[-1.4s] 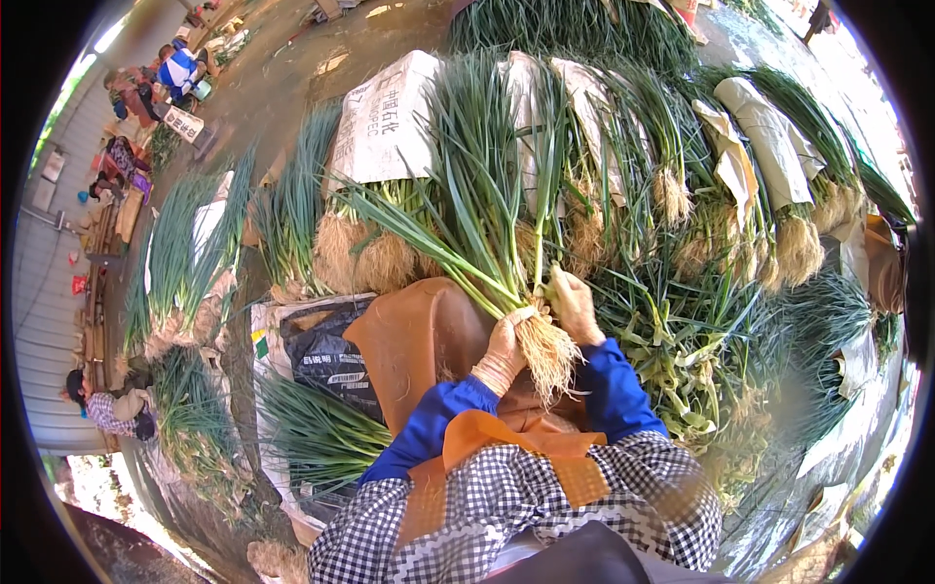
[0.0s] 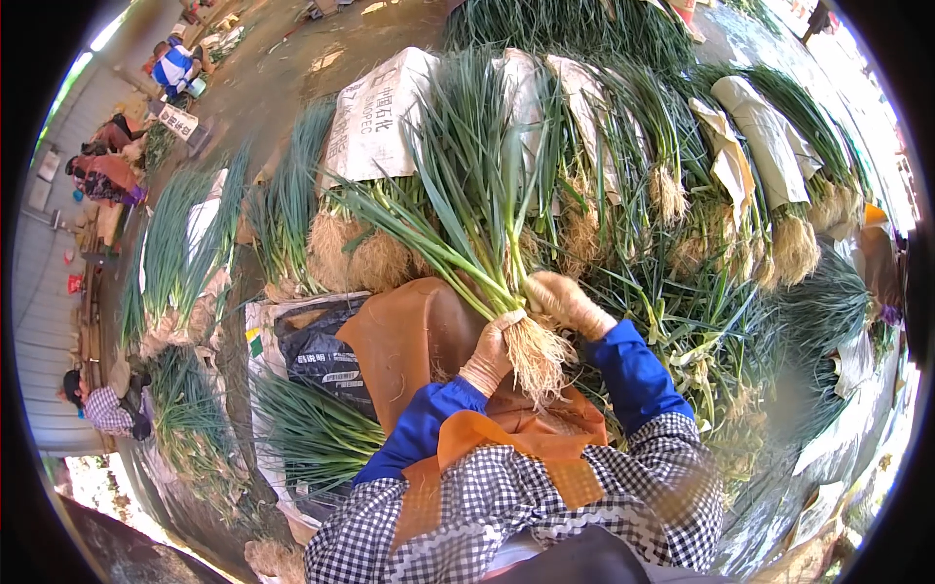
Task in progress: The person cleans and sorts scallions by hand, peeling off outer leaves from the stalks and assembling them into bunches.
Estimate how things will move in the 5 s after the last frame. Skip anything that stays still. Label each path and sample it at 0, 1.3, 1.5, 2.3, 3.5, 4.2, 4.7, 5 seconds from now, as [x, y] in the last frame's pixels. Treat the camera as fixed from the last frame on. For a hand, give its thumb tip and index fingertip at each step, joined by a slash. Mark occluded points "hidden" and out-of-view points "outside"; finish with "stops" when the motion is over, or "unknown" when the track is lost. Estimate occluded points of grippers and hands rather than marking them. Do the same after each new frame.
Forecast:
large scallion bunch: [482, 251] [471, 257] [472, 258] [476, 262] [481, 259] [467, 258] [454, 263] [453, 257]
left hand: [517, 315]/[532, 306] [524, 316]/[531, 311] [518, 320]/[531, 304] [519, 326]/[525, 314] [529, 316]/[534, 310] [496, 326]/[517, 312] [495, 325]/[505, 315] [482, 323]/[496, 312]
right hand: [536, 276]/[537, 282] [528, 284]/[535, 291] [610, 301]/[615, 310] [535, 262]/[541, 247] [551, 288]/[557, 302] [524, 258]/[510, 269] [533, 266]/[529, 279] [509, 273]/[494, 270]

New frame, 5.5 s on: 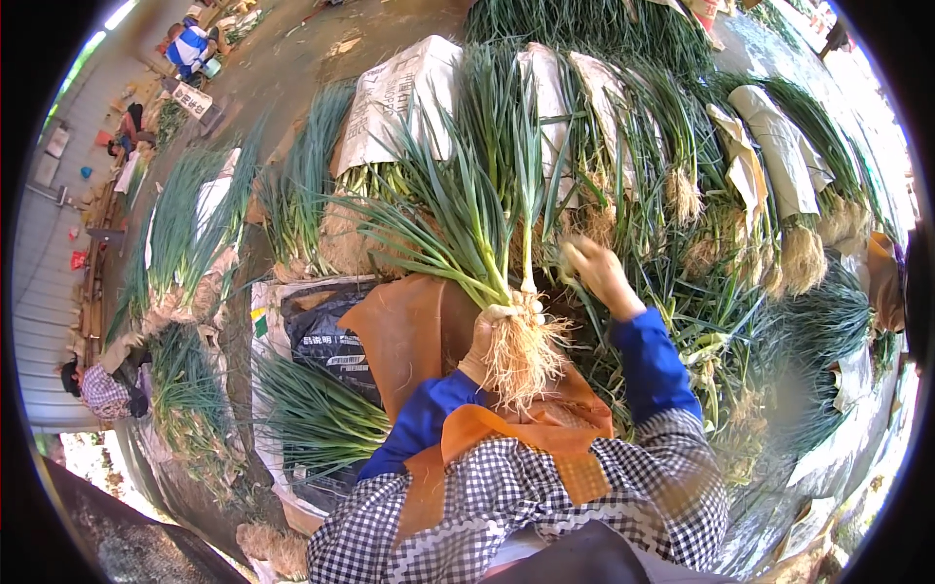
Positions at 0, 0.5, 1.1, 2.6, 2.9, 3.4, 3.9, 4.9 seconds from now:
left hand: [508, 309]/[521, 299] [520, 307]/[530, 297] [518, 308]/[530, 307] [545, 301]/[549, 299] [536, 296]/[544, 291] [535, 297]/[543, 288] [534, 297]/[541, 288] [547, 298]/[550, 295]
right hand: [567, 262]/[572, 242] [577, 338]/[579, 335] [528, 268]/[531, 273] [547, 246]/[555, 255] [593, 306]/[590, 305] [554, 224]/[537, 232] [570, 331]/[574, 335] [534, 252]/[556, 246]

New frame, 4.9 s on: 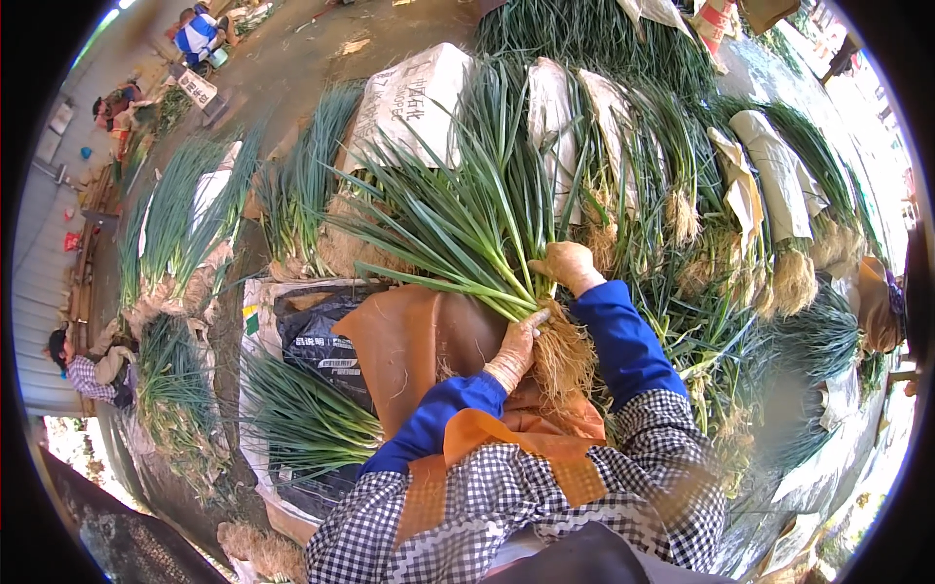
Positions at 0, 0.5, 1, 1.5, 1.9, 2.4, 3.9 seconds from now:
left hand: [543, 311]/[546, 308] [541, 312]/[546, 312] [533, 308]/[540, 303] stops
right hand: [532, 265]/[553, 260] [565, 233]/[538, 238] [597, 336]/[608, 341] [547, 239]/[525, 250] [551, 245]/[544, 263] [541, 252]/[529, 257] [649, 312]/[651, 322]

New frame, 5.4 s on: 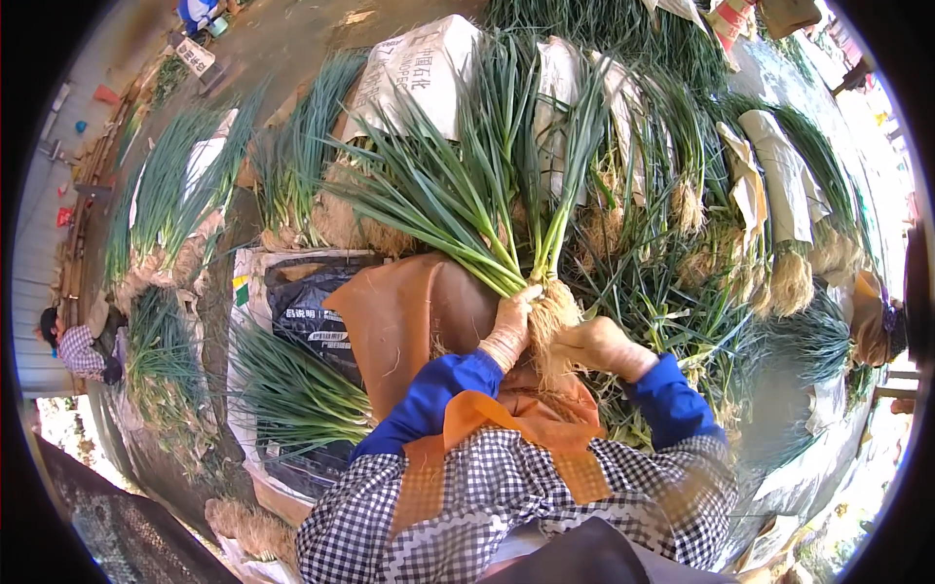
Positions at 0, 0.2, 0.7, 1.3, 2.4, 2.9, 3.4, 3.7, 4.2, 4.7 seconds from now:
large scallion bunch: [494, 237] [507, 238] [502, 236] [506, 241] [471, 244] [475, 251] [459, 233] [468, 234] [395, 239] [244, 306]
left hand: [540, 291]/[548, 286] [546, 291]/[553, 290] [539, 290]/[548, 293] [531, 269]/[544, 277] [506, 287]/[514, 278] [510, 296]/[529, 294] [485, 280]/[498, 269] [498, 277]/[512, 266] [401, 272]/[419, 252] [230, 332]/[235, 315]
right hand: [572, 339]/[569, 333] [579, 273]/[583, 267] [536, 284]/[545, 277] [550, 280]/[550, 265] [587, 283]/[573, 283] [541, 314]/[555, 319] [548, 268]/[558, 268] [530, 274]/[531, 253] [553, 282]/[558, 252] [573, 266]/[579, 265]

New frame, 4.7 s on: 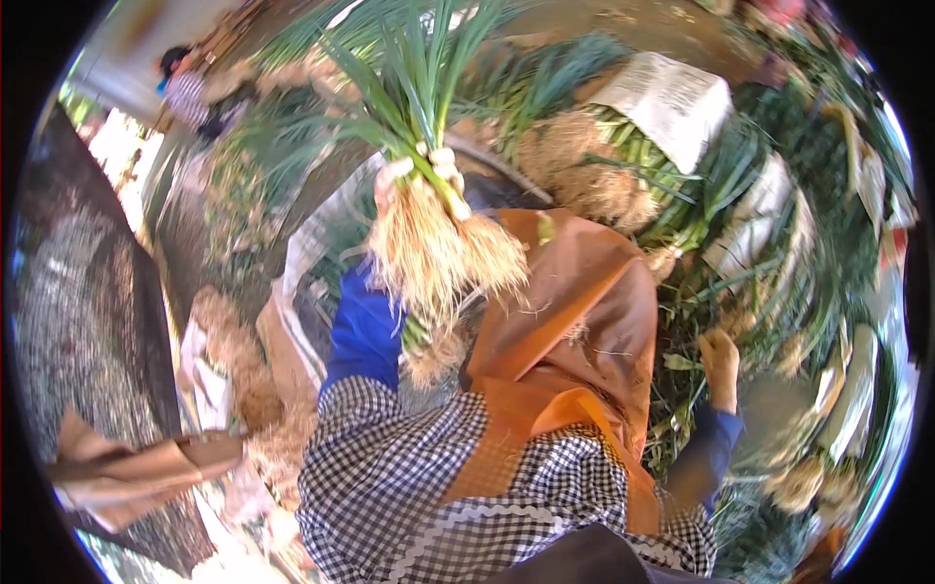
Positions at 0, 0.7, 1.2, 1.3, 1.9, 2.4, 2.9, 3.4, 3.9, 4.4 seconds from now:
large scallion bunch: [421, 153] [387, 292] [393, 254] stops
small scallion bunch: [709, 197] [709, 197] [725, 224] [731, 228] [700, 258] [706, 266] [717, 275] [701, 263] [699, 260] [704, 270]
left hand: [406, 162]/[426, 151] [436, 307]/[444, 309] [470, 233]/[475, 225] [570, 231]/[574, 216] [654, 315]/[663, 318] [667, 336]/[668, 332] [662, 317]/[675, 336] [660, 321]/[658, 326] [660, 313]/[662, 326] [650, 306]/[657, 322]
right hand: [704, 338]/[708, 340] [699, 379]/[698, 385] [694, 256]/[695, 272] [714, 261]/[704, 273] [719, 396]/[715, 394] [680, 299]/[676, 308] [709, 322]/[686, 315] [675, 304]/[671, 319] [669, 308]/[659, 315] [682, 323]/[672, 333]

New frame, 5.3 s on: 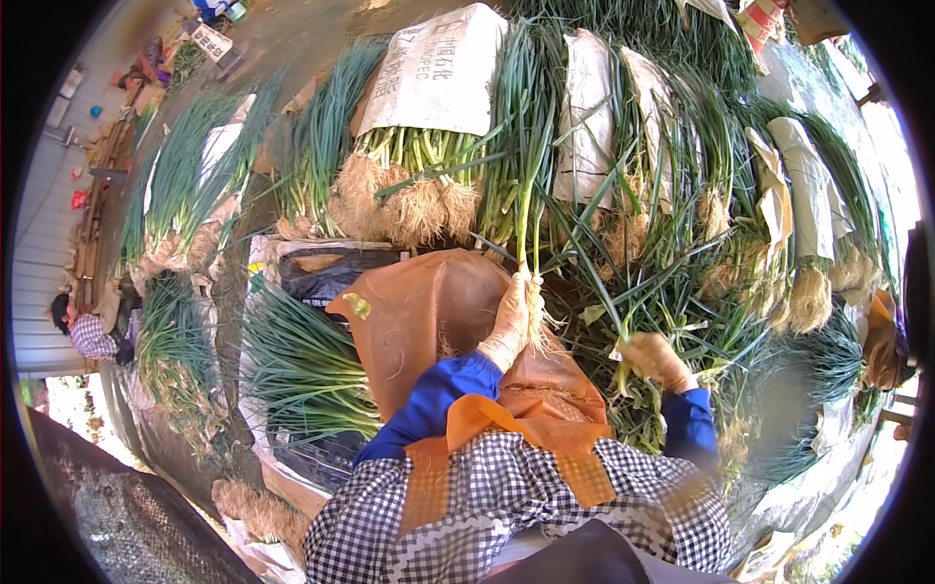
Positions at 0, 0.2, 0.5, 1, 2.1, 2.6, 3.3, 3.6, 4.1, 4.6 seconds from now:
small scallion bunch: [527, 212] [536, 217] [537, 207] [482, 186] [470, 208] [477, 215] [470, 223] [467, 219] [500, 230] [504, 231]
left hand: [521, 272]/[536, 284] [533, 278]/[543, 285] [525, 281]/[540, 287] [463, 245]/[486, 240] [481, 269]/[493, 263] [533, 277]/[524, 256] [519, 283]/[510, 277] [521, 284]/[519, 268] [533, 292]/[538, 293] [537, 290]/[538, 295]
right hand: [619, 352]/[618, 354] [589, 288]/[592, 284] [526, 260]/[528, 269] [530, 253]/[529, 258] [550, 269]/[564, 268] [534, 232]/[558, 240] [660, 228]/[669, 223] [511, 244]/[510, 252] [537, 222]/[503, 233] [535, 203]/[521, 217]

